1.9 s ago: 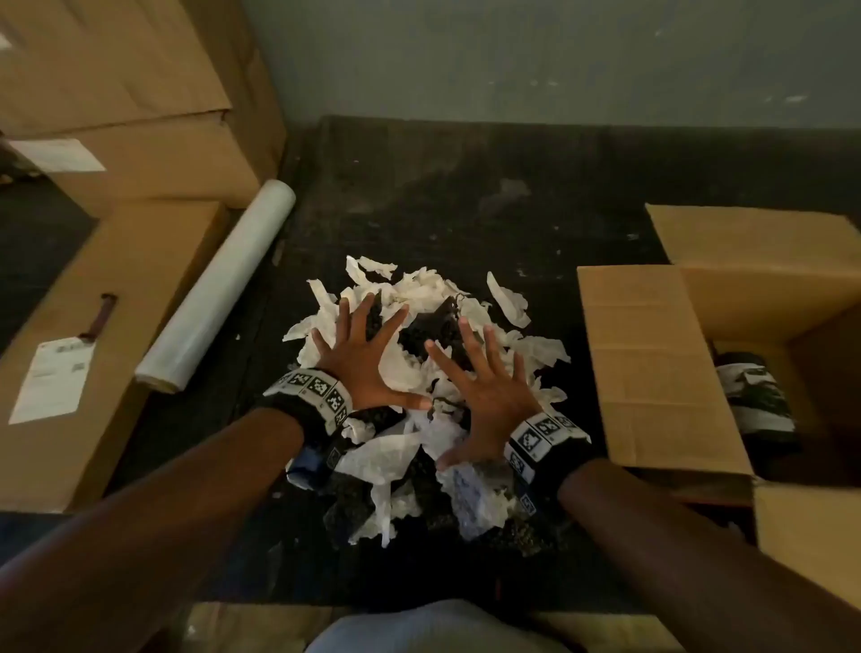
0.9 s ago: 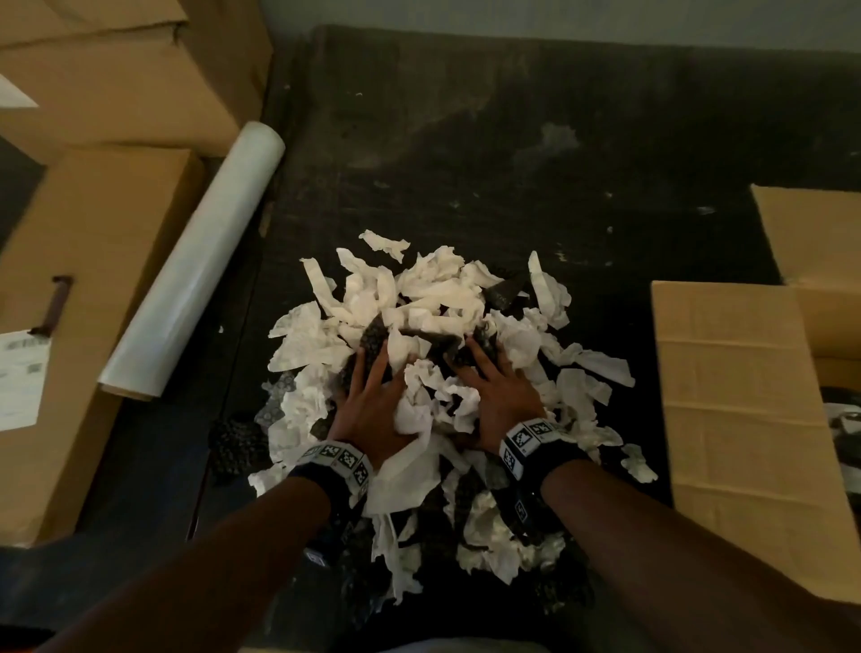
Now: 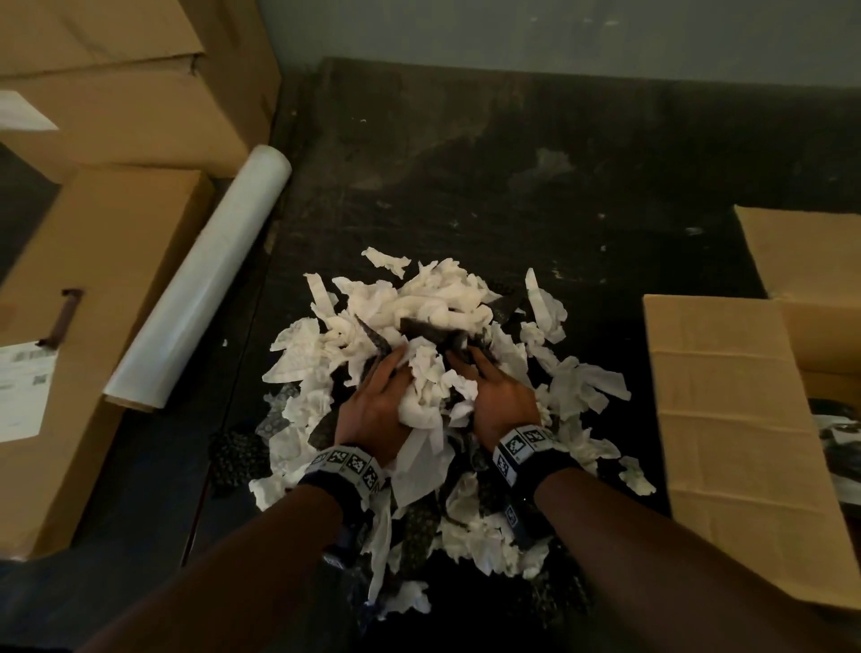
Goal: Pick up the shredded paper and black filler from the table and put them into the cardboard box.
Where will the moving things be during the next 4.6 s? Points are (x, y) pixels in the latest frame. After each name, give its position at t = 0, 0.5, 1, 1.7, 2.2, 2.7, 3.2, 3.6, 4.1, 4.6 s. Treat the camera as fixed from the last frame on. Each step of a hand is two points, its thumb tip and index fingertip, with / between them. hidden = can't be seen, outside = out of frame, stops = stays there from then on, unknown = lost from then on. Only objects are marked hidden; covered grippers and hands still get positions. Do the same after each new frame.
bunch of shredded paper and black filler: (433, 388) (429, 364) (545, 311) outside outside outside outside outside (854, 460) outside
left hand: (421, 408)/(415, 368) (406, 398)/(402, 308) (502, 389)/(526, 183) outside outside outside outside outside (777, 457)/(779, 373) outside
right hand: (456, 398)/(451, 348) (462, 387)/(463, 302) (561, 350)/(643, 187) outside outside outside outside outside outside outside

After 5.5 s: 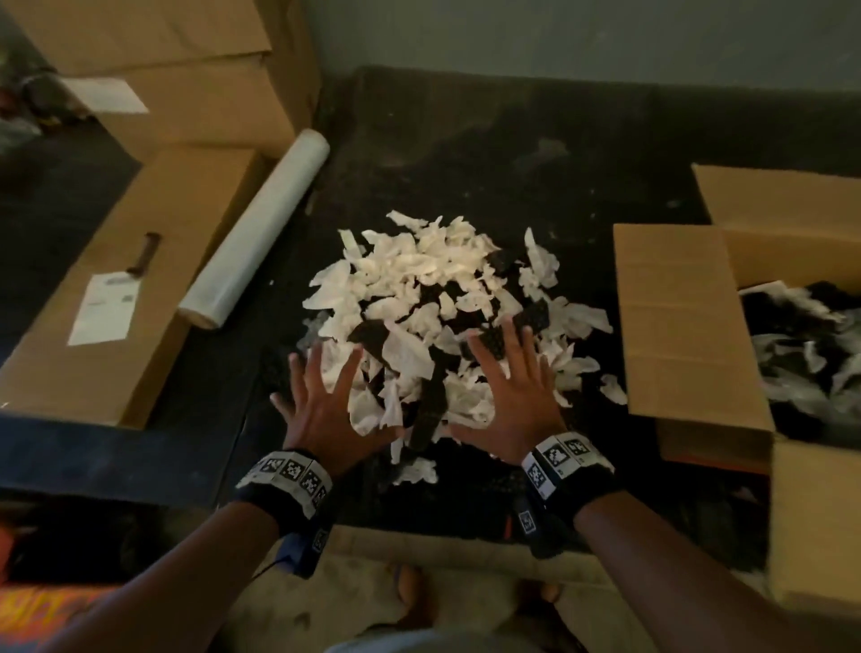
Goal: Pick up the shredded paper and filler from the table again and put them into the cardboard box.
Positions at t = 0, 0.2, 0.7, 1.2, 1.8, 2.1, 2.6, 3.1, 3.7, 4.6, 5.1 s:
bunch of shredded paper and black filler: (430, 364) (430, 364) (429, 361) (429, 354) (426, 360) (430, 362) (430, 346) (443, 287) (674, 158) (813, 341) (787, 366)
left hand: (404, 430)/(359, 343) (391, 431)/(341, 354) (422, 399)/(392, 346) (436, 408)/(422, 307) (429, 406)/(413, 331) (408, 391)/(412, 332) (391, 372)/(412, 315) (391, 304)/(429, 240) (610, 164)/(730, 47) outside outside
right hand: (444, 426)/(477, 331) (464, 427)/(530, 351) (433, 418)/(466, 348) (420, 425)/(436, 317) (428, 401)/(434, 329) (449, 380)/(440, 331) (457, 361)/(439, 318) (474, 310)/(455, 246) (738, 183)/(755, 72) outside outside

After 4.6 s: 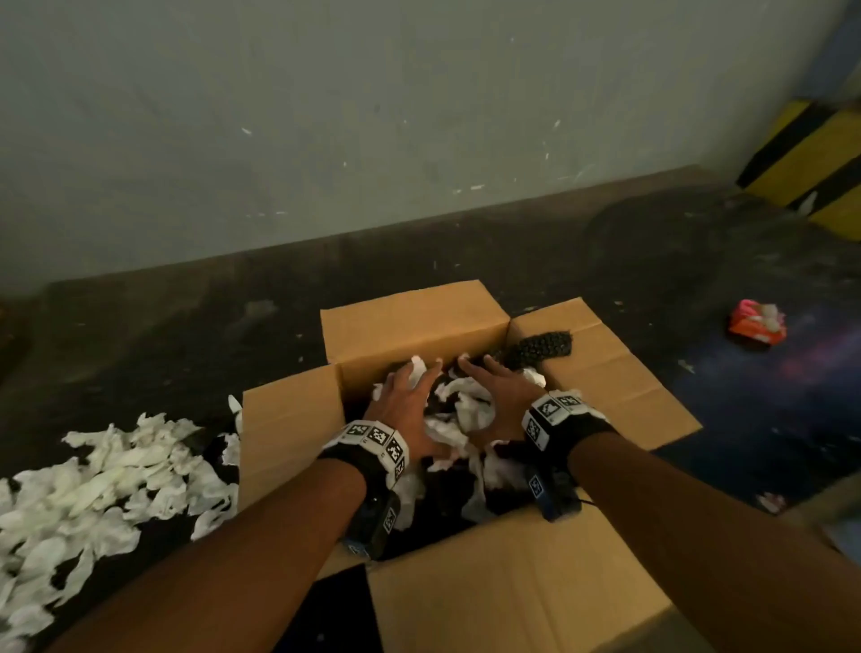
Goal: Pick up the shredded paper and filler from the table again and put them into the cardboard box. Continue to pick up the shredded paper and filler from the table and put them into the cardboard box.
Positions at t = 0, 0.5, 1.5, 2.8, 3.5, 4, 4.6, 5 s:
bunch of shredded paper and black filler: (460, 417) (459, 444) (459, 462) (489, 405) stops
bunch of white shredded paper: (101, 491) (101, 491) (101, 491) (101, 491) (101, 491) (126, 513) (144, 517) (122, 491)
left hand: (455, 452)/(437, 360) (460, 470)/(443, 362) (461, 462)/(443, 371) (147, 461)/(119, 403) (19, 598)/outside (80, 550)/(57, 477) (42, 562)/(64, 492) (2, 544)/(25, 474)
right hand: (469, 443)/(462, 358) (474, 440)/(461, 349) (466, 431)/(462, 363) (150, 450)/(150, 385) (31, 570)/(55, 451) (83, 541)/(70, 467) (130, 505)/(104, 476) (98, 476)/(70, 456)

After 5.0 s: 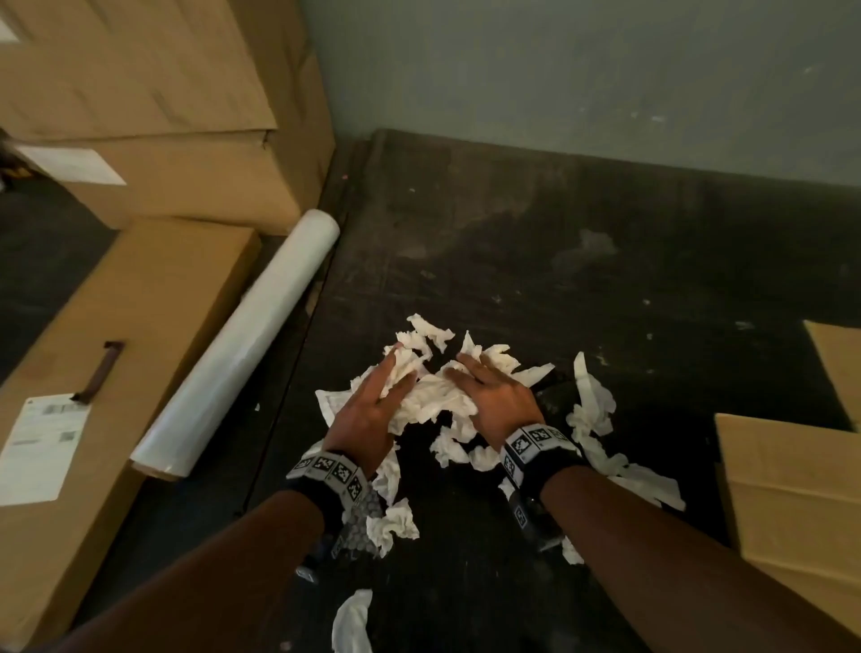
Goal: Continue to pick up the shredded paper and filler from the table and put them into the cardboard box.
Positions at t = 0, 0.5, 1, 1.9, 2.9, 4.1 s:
bunch of white shredded paper: (430, 393) (438, 330) (655, 274) outside outside outside
left hand: (382, 428)/(414, 369) (377, 380)/(419, 311) (580, 344)/(702, 255) outside outside outside
right hand: (471, 402)/(446, 364) (487, 357)/(468, 302) (771, 350)/(773, 256) outside outside outside

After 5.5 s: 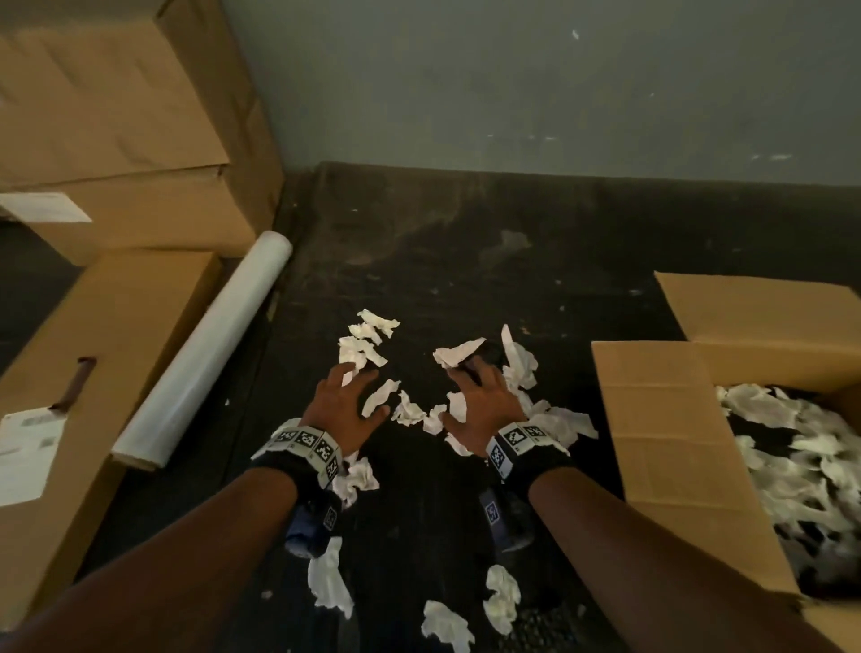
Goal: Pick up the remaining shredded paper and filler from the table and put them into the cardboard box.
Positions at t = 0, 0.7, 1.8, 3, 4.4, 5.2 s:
small bunch of paper scraps and black filler: (437, 411) (440, 408) (424, 428) (410, 467) (420, 461) (419, 447)
left hand: (388, 409)/(376, 371) (411, 358)/(404, 325) (421, 443)/(414, 399) (339, 507)/(303, 459) (407, 610)/(387, 521) (404, 568)/(376, 462)
right hand: (439, 415)/(450, 365) (432, 374)/(448, 344) (433, 444)/(455, 407) (451, 547)/(486, 482) (423, 602)/(427, 527) (435, 580)/(455, 496)

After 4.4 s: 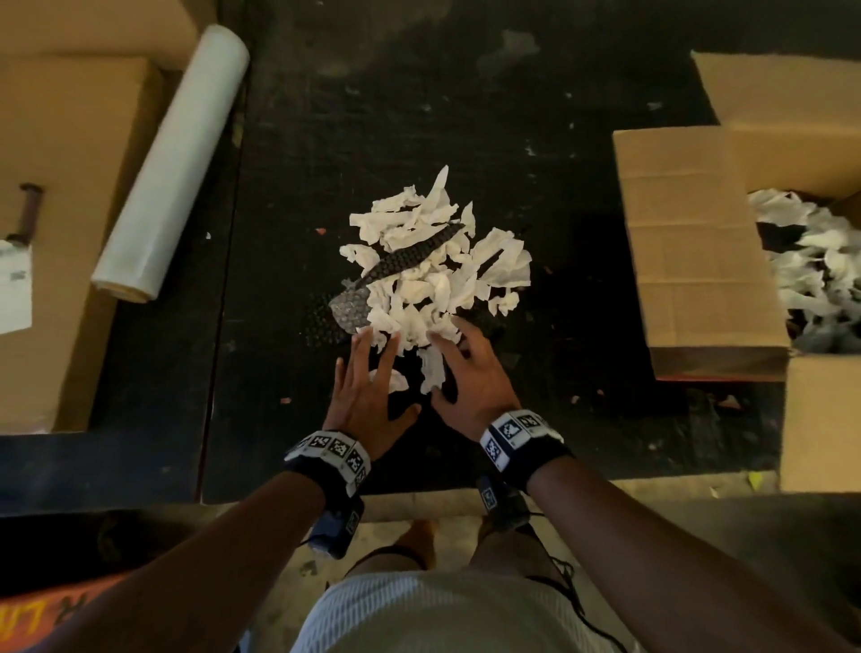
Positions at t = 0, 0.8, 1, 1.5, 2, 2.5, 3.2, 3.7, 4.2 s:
small bunch of paper scraps and black filler: (424, 276) (422, 261) (422, 261) (409, 258) (405, 257) (438, 263) (435, 275) (438, 266) (408, 261)
left hand: (418, 406)/(394, 334) (414, 369)/(378, 278) (410, 375)/(379, 270) (440, 327)/(392, 245) (431, 316)/(384, 242) (430, 309)/(380, 236) (435, 307)/(429, 262) (431, 313)/(422, 261) (385, 308)/(364, 255)
right hand: (433, 396)/(434, 334) (444, 376)/(461, 306) (452, 363)/(480, 256) (412, 293)/(384, 211) (409, 226)/(390, 204) (500, 262)/(503, 227) (444, 289)/(446, 256) (429, 323)/(450, 223) (401, 316)/(395, 265)

